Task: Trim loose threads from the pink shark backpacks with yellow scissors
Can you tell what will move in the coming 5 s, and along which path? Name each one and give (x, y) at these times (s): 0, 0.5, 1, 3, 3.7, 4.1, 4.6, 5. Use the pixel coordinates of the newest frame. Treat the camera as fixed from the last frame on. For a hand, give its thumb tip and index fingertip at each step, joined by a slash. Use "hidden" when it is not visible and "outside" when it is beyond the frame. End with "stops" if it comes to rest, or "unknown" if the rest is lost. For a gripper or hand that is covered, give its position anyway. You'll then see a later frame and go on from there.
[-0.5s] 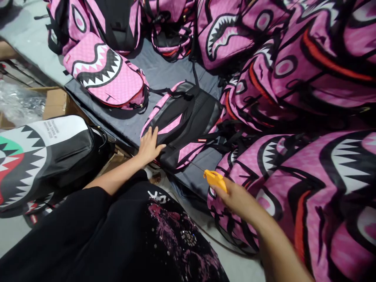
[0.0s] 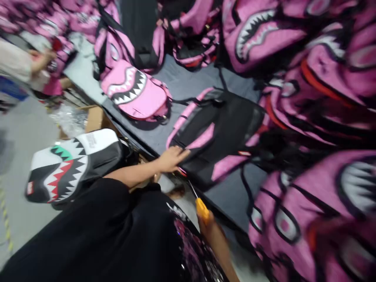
yellow scissors: (219, 204) (193, 200) (196, 203) (191, 178) hidden hidden (193, 190) (189, 176)
pink shark backpack with black back and red lining: (214, 136) (214, 137) (219, 135) (207, 101) (205, 142) (197, 136) (195, 126) (199, 125)
left hand: (183, 170)/(189, 153) (184, 162)/(195, 155) (186, 161)/(194, 147) (180, 134)/(192, 120) (206, 162)/(202, 163) (215, 122)/(209, 123) (217, 112)/(211, 114) (226, 125)/(216, 125)

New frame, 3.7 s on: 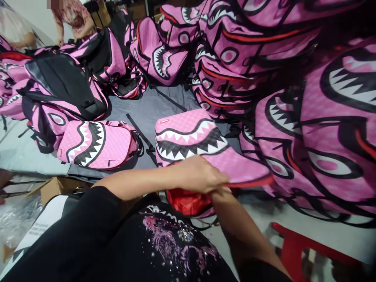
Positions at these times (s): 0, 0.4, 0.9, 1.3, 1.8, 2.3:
yellow scissors: hidden hidden (215, 200) (201, 189) (188, 178) (226, 211)
pink shark backpack with black back and red lining: (194, 154) (183, 152) (177, 147) (182, 146) (190, 143) (194, 161)
left hand: (215, 175)/(211, 177) (193, 138)/(186, 139) (186, 129)/(182, 131) (202, 136)/(193, 138) (211, 135)/(198, 136) (214, 136)/(203, 137)
right hand: (193, 165)/(193, 167) (193, 201)/(187, 195) (217, 200)/(219, 204) unknown

